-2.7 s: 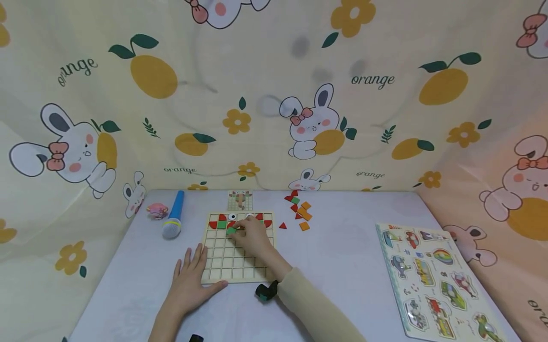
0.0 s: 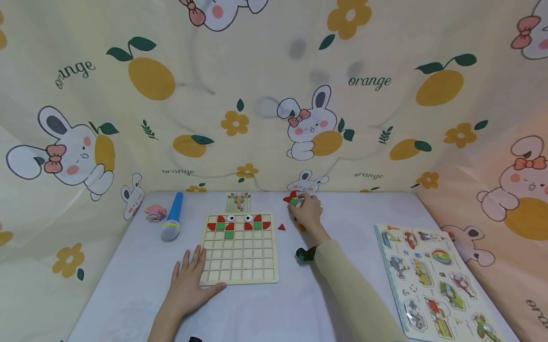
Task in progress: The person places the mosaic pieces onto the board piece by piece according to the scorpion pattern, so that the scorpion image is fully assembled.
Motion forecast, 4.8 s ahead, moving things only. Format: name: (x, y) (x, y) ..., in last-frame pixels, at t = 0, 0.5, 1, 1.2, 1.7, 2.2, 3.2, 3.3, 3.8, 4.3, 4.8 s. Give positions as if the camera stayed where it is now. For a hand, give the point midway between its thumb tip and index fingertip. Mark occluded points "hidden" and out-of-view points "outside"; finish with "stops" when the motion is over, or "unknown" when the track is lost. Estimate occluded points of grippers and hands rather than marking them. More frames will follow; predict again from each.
green square tile: (295, 201) (294, 202) (294, 202) (287, 206) (247, 231) (262, 226) (283, 234) stops
right hand: (299, 201) (299, 202) (298, 202) (292, 207) (250, 232) (266, 229) (299, 197) stops

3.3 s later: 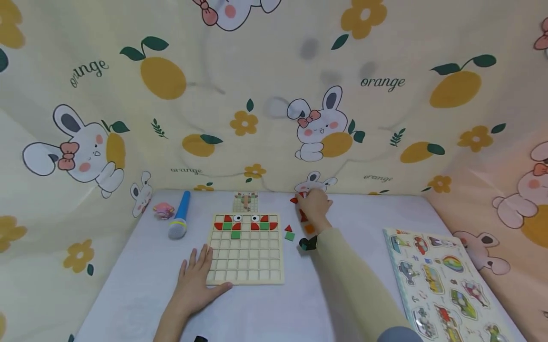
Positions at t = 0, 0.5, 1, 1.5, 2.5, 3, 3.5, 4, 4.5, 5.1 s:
red quarter-circle tile: (301, 195) (302, 196) (301, 196) (304, 200) (254, 227) (238, 239) (238, 241) stops
right hand: (306, 198) (309, 199) (306, 199) (309, 201) (258, 229) (244, 240) (243, 242) (242, 242) (242, 242) (254, 232)

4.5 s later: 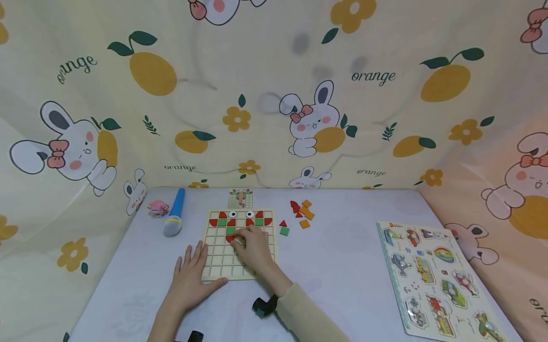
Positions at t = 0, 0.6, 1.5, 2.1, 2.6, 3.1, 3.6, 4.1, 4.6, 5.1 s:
green square tile: (284, 231) (284, 231) (284, 231) (284, 231) (284, 231) (284, 231) (284, 231) (275, 229) (251, 229) (250, 230)
right hand: (237, 238) (249, 228) (311, 214) (306, 214) (308, 208) (292, 232) (292, 232) (283, 230) (259, 230) (259, 230)

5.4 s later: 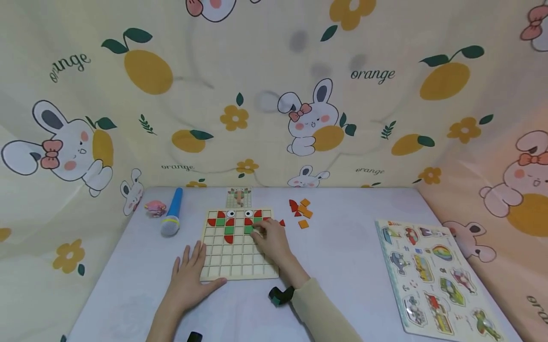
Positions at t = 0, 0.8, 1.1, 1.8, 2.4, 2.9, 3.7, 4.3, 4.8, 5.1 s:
red quarter-circle tile: (295, 208) (295, 208) (295, 208) (295, 207) (293, 206) (296, 206) (255, 232) (250, 238) stops
right hand: (256, 230) (291, 214) (300, 211) (299, 206) (298, 205) (298, 206) (257, 233) (256, 237) (251, 237) (252, 238)

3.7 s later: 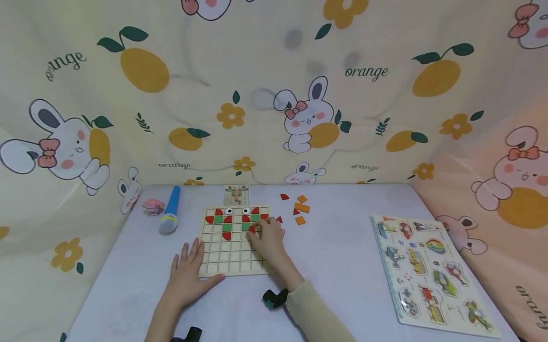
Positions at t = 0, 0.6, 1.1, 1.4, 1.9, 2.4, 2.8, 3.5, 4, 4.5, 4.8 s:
right hand: (254, 230) (254, 234) (249, 234) (249, 235) (250, 234) (256, 226) (303, 210) (300, 220) (311, 209) stops

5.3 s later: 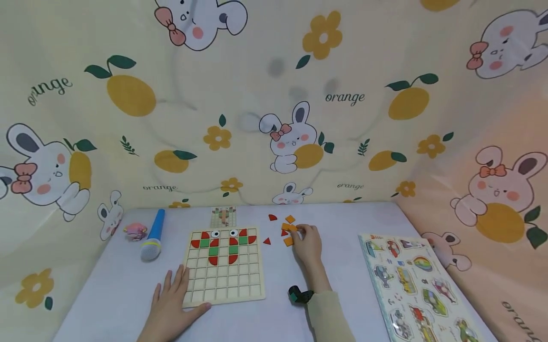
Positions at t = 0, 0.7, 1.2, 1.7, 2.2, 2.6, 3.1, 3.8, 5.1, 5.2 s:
orange square tile: (292, 229) (290, 228) (284, 228) (265, 233) (238, 256) (236, 259) (240, 254) (229, 236) stops
right hand: (299, 229) (297, 229) (290, 231) (271, 234) (245, 255) (243, 258) (246, 253) (234, 235) (270, 220) (281, 217)

